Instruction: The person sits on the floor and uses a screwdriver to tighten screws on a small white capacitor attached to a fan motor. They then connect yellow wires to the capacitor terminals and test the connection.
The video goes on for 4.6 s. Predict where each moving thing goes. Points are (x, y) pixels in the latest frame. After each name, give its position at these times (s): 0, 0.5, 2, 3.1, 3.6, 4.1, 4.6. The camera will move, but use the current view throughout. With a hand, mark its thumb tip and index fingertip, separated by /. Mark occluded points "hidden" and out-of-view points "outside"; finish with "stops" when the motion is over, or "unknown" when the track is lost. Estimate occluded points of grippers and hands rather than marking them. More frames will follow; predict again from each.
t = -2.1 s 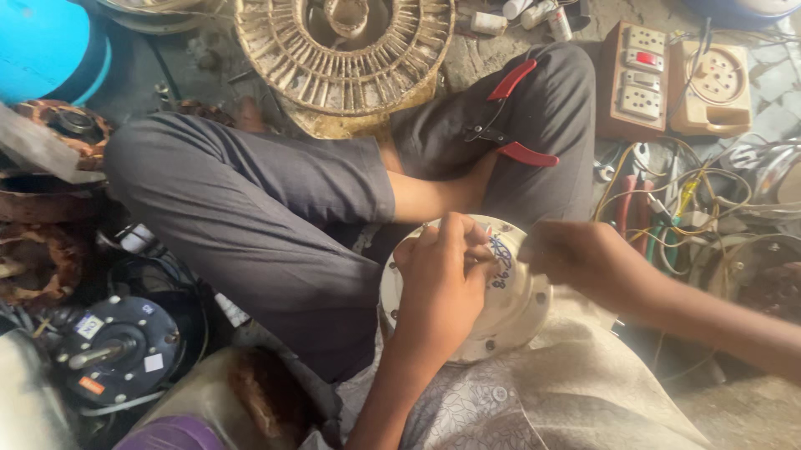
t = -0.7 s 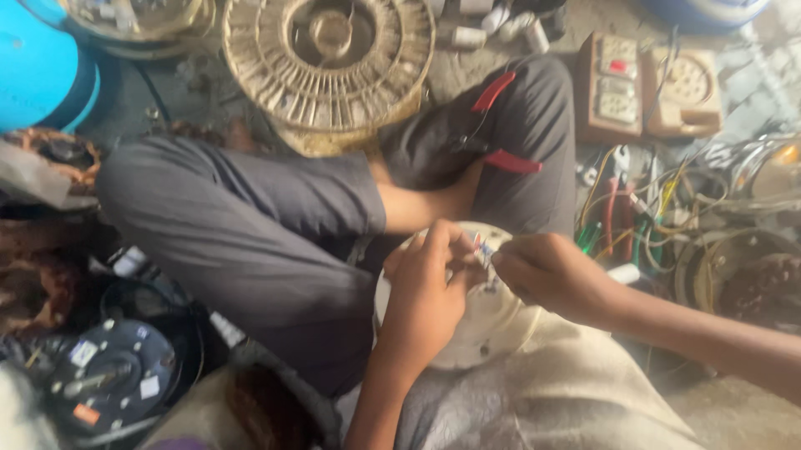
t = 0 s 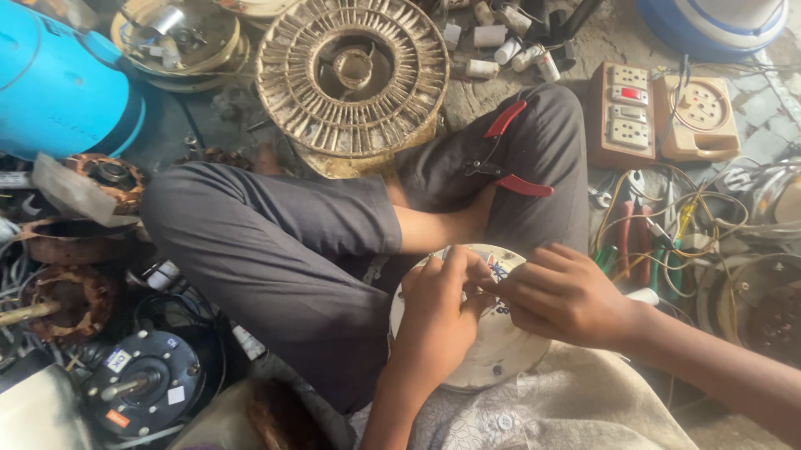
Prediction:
cream ceiling fan motor with wires and connector: (488, 325) (468, 303) (469, 317) (467, 311) (471, 312) (462, 310) (438, 300)
left hand: (489, 297)/(480, 272) (414, 288)/(412, 277) (447, 304)/(449, 284) (447, 301)/(441, 288) (452, 300)/(448, 293) (446, 271)/(432, 228) (420, 222)/(434, 227)
right hand: (512, 309)/(505, 291) (526, 307)/(517, 289) (474, 300)/(464, 287) (475, 299)/(465, 285) (474, 299)/(467, 288) (474, 301)/(464, 287) (450, 259)/(440, 250)

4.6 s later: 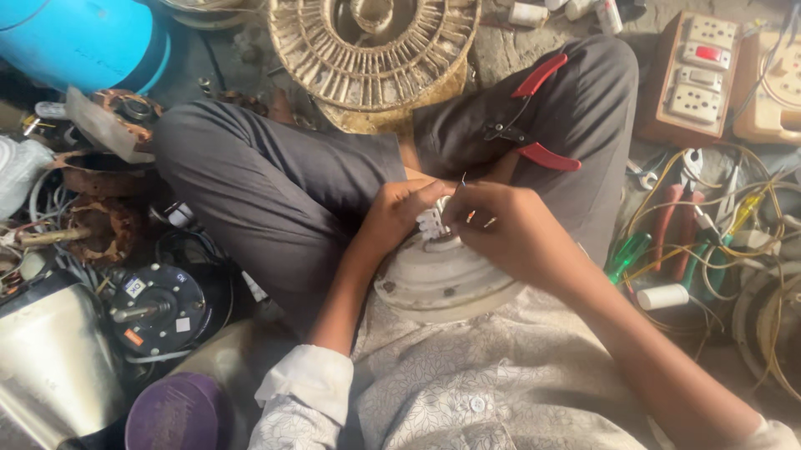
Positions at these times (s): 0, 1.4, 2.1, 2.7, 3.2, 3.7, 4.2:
cream ceiling fan motor with wires and connector: (446, 269) (449, 250) (450, 254) (444, 255) (447, 267) (455, 272) (455, 273)
left hand: (437, 188)/(453, 195) (436, 177)/(420, 195) (435, 182)/(405, 192) (439, 185)/(430, 191) (411, 194)/(393, 206) (428, 232)/(411, 226) (428, 230)/(409, 233)
right hand: (462, 228)/(452, 218) (458, 202)/(451, 194) (450, 206)/(442, 198) (460, 209)/(455, 200) (453, 228)/(448, 221) (452, 237)/(445, 224) (447, 238)/(445, 224)

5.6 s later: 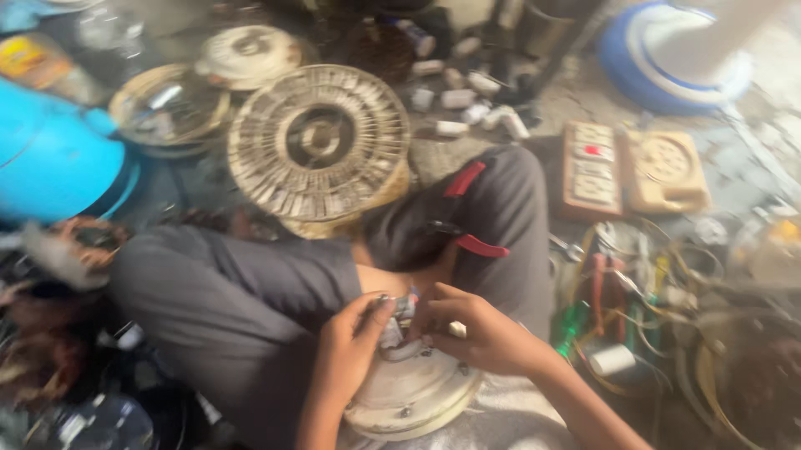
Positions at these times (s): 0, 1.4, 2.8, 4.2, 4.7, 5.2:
cream ceiling fan motor with wires and connector: (411, 381) (406, 341) (406, 345) (398, 347) (408, 346) (400, 350)
yellow-handled screwdriver: (660, 275) hidden (438, 316) (417, 327) (446, 277) (405, 301)
left hand: (385, 307)/(387, 300) (380, 272)/(405, 276) (387, 273)/(406, 278) (388, 274)/(407, 278) (382, 276)/(409, 276) (387, 274)/(413, 275)
right hand: (432, 341)/(419, 334) (636, 249)/(630, 230) (446, 325)/(411, 300) (431, 345)/(415, 315) (438, 295)/(434, 285) (398, 318)/(389, 286)

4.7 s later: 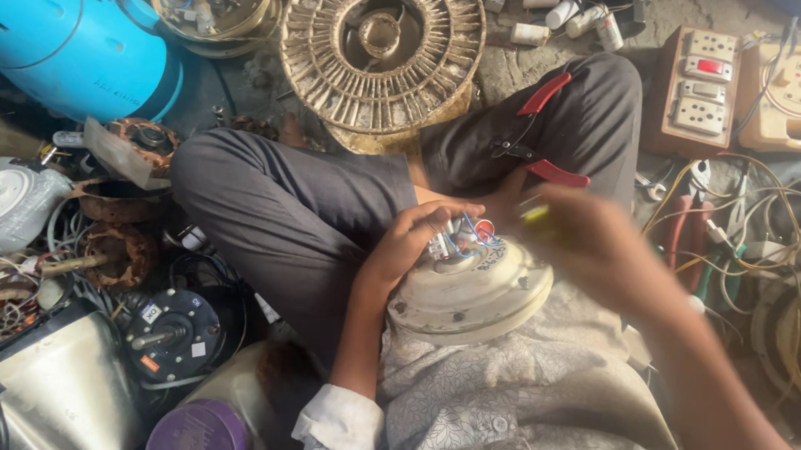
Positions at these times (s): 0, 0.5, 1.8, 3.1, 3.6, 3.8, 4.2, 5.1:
yellow-handled screwdriver: (536, 215) (478, 239) (471, 244) (469, 239) (475, 241) (476, 243) (476, 244) (483, 246)
left hand: (450, 209)/(476, 213) (455, 208)/(482, 213) (455, 210)/(478, 214) (461, 210)/(467, 216) (453, 220)/(470, 222) (450, 254)/(471, 228) (456, 270)/(470, 219) (439, 253)/(463, 219)
right hand: (516, 235)/(511, 224) (465, 255)/(458, 221) (470, 258)/(464, 232) (469, 258)/(467, 234) (468, 259)/(466, 235) (470, 258)/(472, 238) (469, 260)/(471, 240) (475, 268)/(474, 242)

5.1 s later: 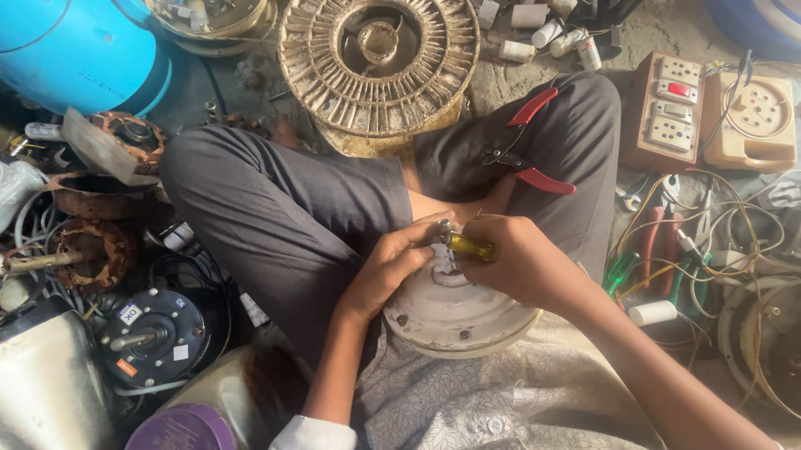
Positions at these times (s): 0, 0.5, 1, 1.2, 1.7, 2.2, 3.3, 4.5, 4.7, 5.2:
yellow-handled screwdriver: (471, 247) (474, 253) (503, 218) (481, 212) (563, 178) (534, 243) (500, 262) (497, 274) (568, 236) (514, 276)
left hand: (428, 254)/(451, 221) (423, 249)/(451, 221) (401, 229)/(411, 219) (402, 241)/(410, 236) (431, 255)/(420, 243) (431, 255)/(419, 245) (420, 260)/(412, 243) (419, 261)/(410, 249) (420, 259)/(413, 248) (423, 254)/(421, 246)
right hand: (463, 269)/(462, 244) (464, 271)/(460, 247) (484, 237)/(484, 224) (470, 239)/(459, 227) (550, 189)/(550, 169) (532, 252)/(536, 225) (509, 277)/(503, 253) (506, 293)/(509, 265) (571, 248)/(588, 224) (514, 288)/(520, 258)

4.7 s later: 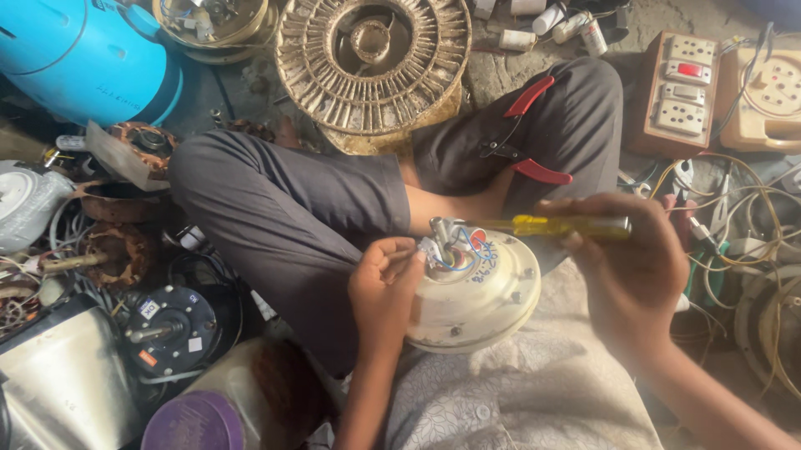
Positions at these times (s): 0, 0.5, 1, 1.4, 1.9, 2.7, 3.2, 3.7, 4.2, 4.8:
cream ceiling fan motor with wires and connector: (468, 290) (465, 293) (453, 291) (453, 284) (479, 282) (468, 294) (472, 296) (464, 292) (461, 283) (467, 292)
yellow-handled screwdriver: (557, 226) (507, 268) (477, 279) (432, 284) (428, 307) (558, 254) (491, 238) (470, 238) (469, 223) (480, 230)
left hand: (419, 254)/(413, 244) (422, 249)/(421, 242) (420, 249)/(416, 240) (419, 253)/(412, 240) (421, 255)/(408, 245) (434, 235)/(442, 233) (445, 224)/(455, 233) (439, 214)/(448, 225) (436, 210)/(439, 222) (437, 265)/(441, 255)
right hand: (562, 239)/(576, 214) (508, 281)/(512, 250) (479, 296)/(479, 266) (445, 321)/(431, 295) (435, 350)/(408, 318) (535, 263)/(529, 245) (471, 253)/(467, 236) (455, 252)/(454, 231) (451, 244)/(449, 224) (466, 249)/(457, 235)

